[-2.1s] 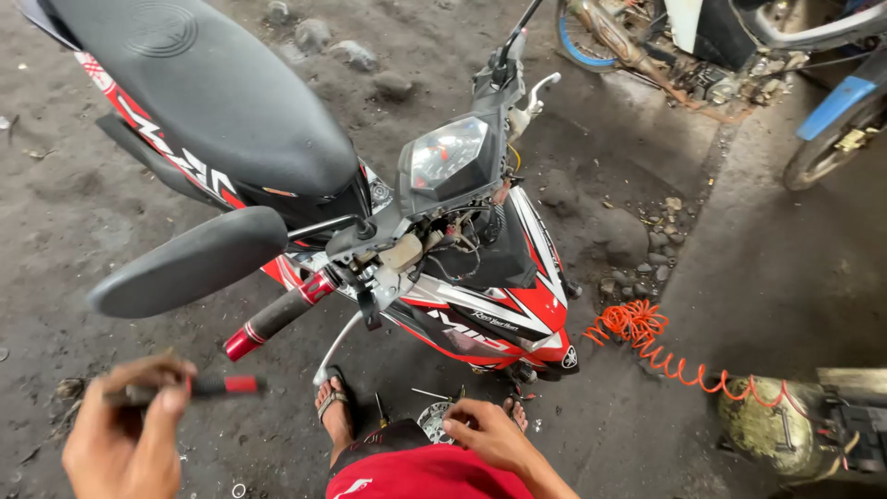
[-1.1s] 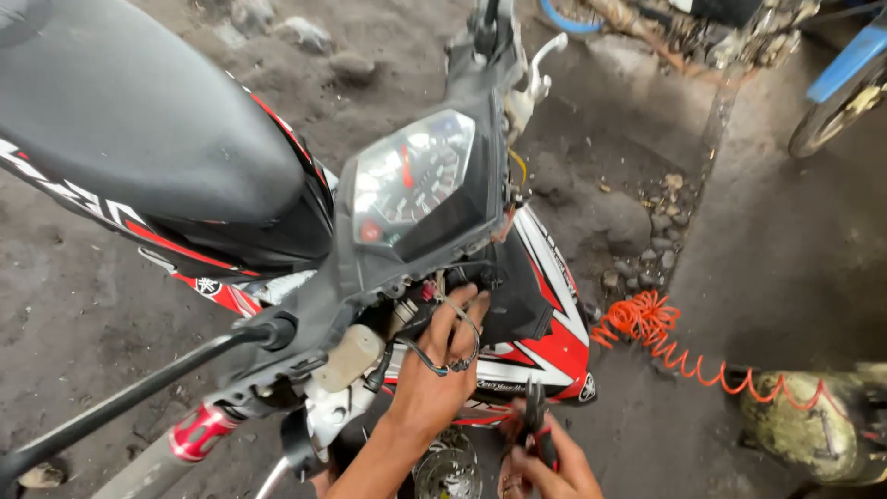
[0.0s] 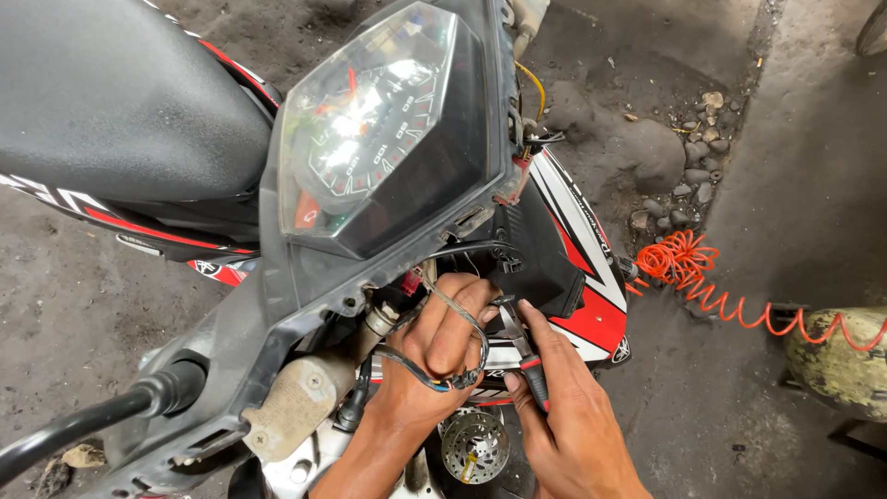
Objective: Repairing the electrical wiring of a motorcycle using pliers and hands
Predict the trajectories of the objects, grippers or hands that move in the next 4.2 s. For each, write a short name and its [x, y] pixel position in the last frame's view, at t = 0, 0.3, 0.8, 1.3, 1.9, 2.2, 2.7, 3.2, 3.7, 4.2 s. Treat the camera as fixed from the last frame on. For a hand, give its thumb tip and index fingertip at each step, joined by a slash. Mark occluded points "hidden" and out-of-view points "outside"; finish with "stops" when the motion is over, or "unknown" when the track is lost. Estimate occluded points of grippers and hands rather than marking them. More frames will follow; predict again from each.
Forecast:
red and black cutting pliers: [527, 358] [530, 357] [527, 374] [556, 352] [527, 368] [542, 364] [533, 357] [529, 378] [539, 372] [561, 383]
thin red and black wires: [499, 301] [499, 300] [499, 310] [496, 309] [491, 307] [505, 297] [503, 284] [502, 306] [491, 321] [491, 315]
left hand: [448, 331]/[491, 293] [447, 336]/[491, 294] [486, 344]/[492, 296] [511, 324]/[460, 340] [480, 310]/[475, 320] [491, 310]/[504, 286] [492, 305]/[500, 273] [505, 330]/[496, 316] [518, 332]/[468, 346] [489, 327]/[467, 330]
right hand: [509, 380]/[524, 305] [518, 381]/[526, 317] [503, 393]/[510, 352] [538, 379]/[527, 337] [511, 385]/[520, 314] [529, 388]/[548, 311] [529, 384]/[538, 309] [493, 399]/[489, 381] [530, 394]/[523, 333] [533, 404]/[542, 334]

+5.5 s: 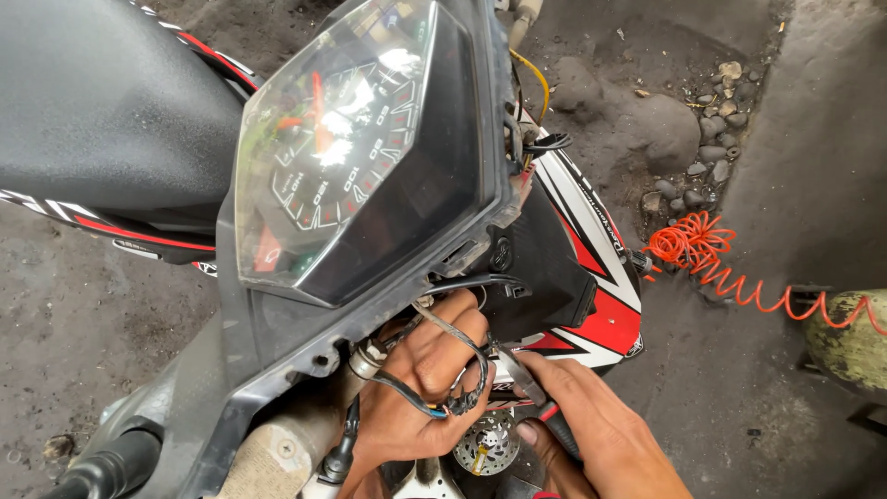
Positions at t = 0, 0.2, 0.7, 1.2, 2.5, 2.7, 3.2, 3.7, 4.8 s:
red and black cutting pliers: [542, 405] [533, 399] [531, 407] [531, 401] [547, 410] [549, 411] [540, 388] [547, 378] [577, 429]
thin red and black wires: [491, 345] [491, 343] [487, 347] [493, 339] [503, 317] [504, 315] [503, 322] [500, 313] [499, 336]
left hand: [482, 358]/[474, 357] [482, 353]/[477, 353] [515, 373]/[492, 386] [516, 371]/[471, 363] [467, 324]/[515, 292] [479, 332]/[495, 297] [461, 337]/[492, 313] [508, 343]/[499, 290] [485, 335]/[482, 344]
right hand: [521, 430]/[523, 353] [527, 415]/[524, 340] [501, 431]/[509, 366] [503, 422]/[510, 340] unknown

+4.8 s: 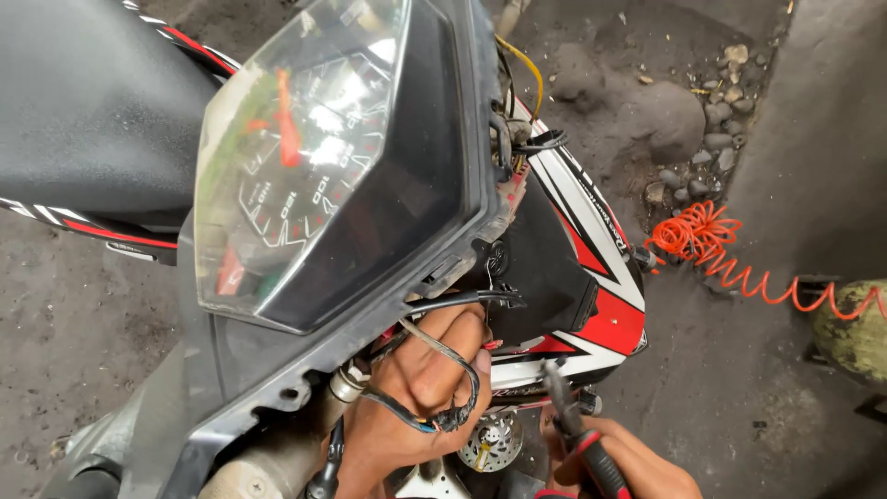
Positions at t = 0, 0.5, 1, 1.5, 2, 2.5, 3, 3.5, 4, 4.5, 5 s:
red and black cutting pliers: [578, 434] [568, 409] [561, 469] [562, 406] [551, 406] [548, 406] [549, 413] [514, 430] [540, 388] [538, 377] [546, 389]
left hand: [477, 344]/[475, 353] [504, 373]/[481, 358] [504, 428]/[495, 367] [469, 342]/[502, 328] [463, 349]/[494, 320] [474, 346]/[491, 334] [479, 352]/[491, 349] [468, 349]/[482, 347] [476, 339]/[481, 317] [475, 339]/[487, 307] [523, 363]/[481, 360]
right hand: [566, 458]/[562, 458] [574, 441]/[564, 414] [574, 476]/[579, 466] [584, 434]/[568, 418] [562, 433]/[551, 419] [554, 447]/[533, 422] [545, 466]/[534, 462] [533, 498]/[522, 486] [548, 444]/[521, 389] [550, 417]/[532, 384] [556, 446]/[527, 426]

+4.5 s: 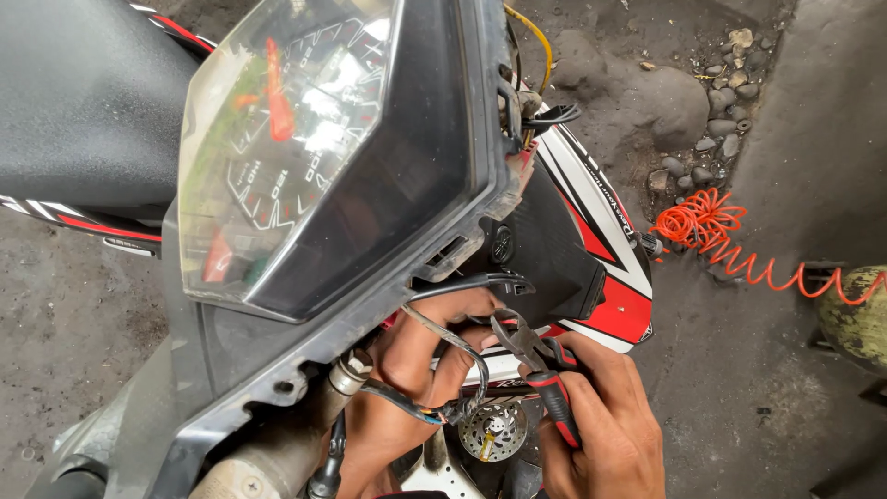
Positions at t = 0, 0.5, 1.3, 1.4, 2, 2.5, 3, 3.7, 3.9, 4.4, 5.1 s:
red and black cutting pliers: [545, 371] [554, 384] [545, 379] [546, 379] [554, 411] [528, 401] [544, 384] [548, 360] [549, 357] [545, 354] [543, 379]
thin red and black wires: [499, 323] [490, 335] [496, 328] [496, 329] [492, 337] [490, 334] [495, 337] [496, 322] [498, 322] [493, 322] [488, 340]
left hand: [480, 333]/[493, 300] [532, 358]/[487, 355] [512, 338]/[477, 367] [514, 340]/[478, 365] [504, 346]/[466, 359] [461, 343]/[461, 357] [471, 333]/[467, 357] [463, 339]/[484, 339] [461, 328]/[485, 336] [452, 333]/[489, 339] [523, 344]/[460, 362]
right hand: [557, 413]/[539, 379] [564, 442]/[535, 421] [546, 436]/[514, 415] [542, 435]/[511, 412] [560, 461]/[520, 425] [537, 448]/[499, 426] [533, 388]/[536, 376] [552, 378]/[547, 371] [552, 374]/[550, 366] [556, 375]/[551, 362] [564, 432]/[520, 420]

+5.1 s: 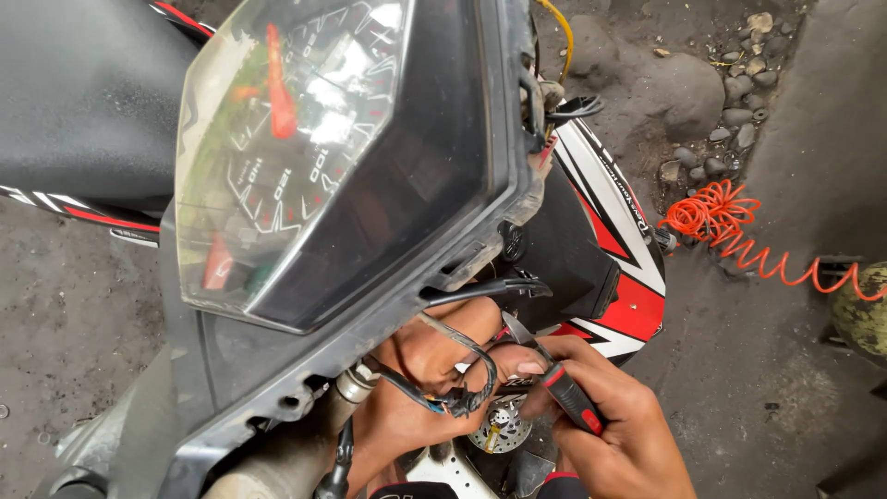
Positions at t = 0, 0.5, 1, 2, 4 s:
red and black cutting pliers: [553, 376] [544, 375] [547, 372] [544, 433] hidden
thin red and black wires: [498, 337] [496, 330] [500, 326] [508, 311] [514, 311]
left hand: [534, 342]/[469, 359] [530, 332]/[537, 329] [525, 340]/[524, 353] [518, 314]/[506, 278] [479, 315]/[511, 279]
right hand: [573, 430]/[528, 417] [557, 436]/[509, 389] [542, 415]/[511, 377] [543, 470]/[541, 465] [551, 403]/[531, 389]

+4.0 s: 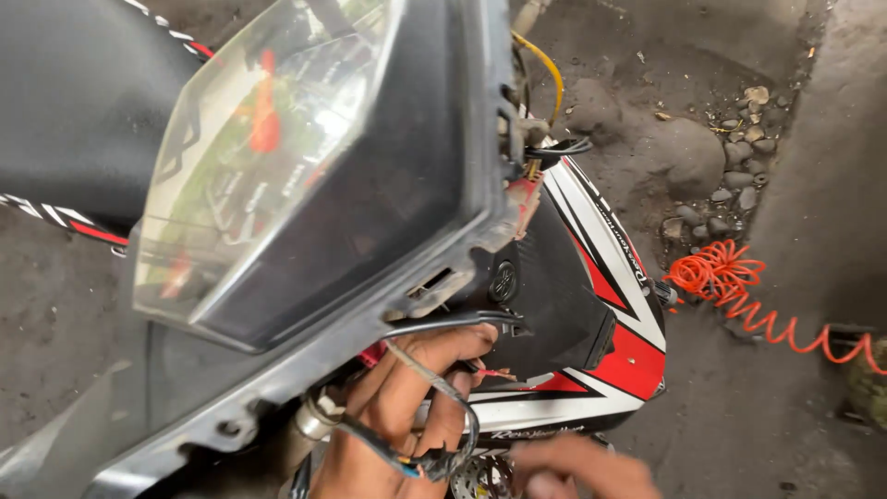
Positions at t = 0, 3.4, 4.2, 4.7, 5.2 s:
thin red and black wires: [489, 373] [472, 388] [471, 394] [475, 387] [484, 394]
left hand: [451, 374]/[488, 337] [408, 411]/[470, 364] [471, 349]/[481, 372] [491, 397]/[532, 374] [407, 343]/[407, 366]
right hand: [533, 479]/[512, 461] [500, 396]/[516, 363] [484, 388]/[503, 410] [482, 398]/[484, 379] [489, 405]/[495, 381]

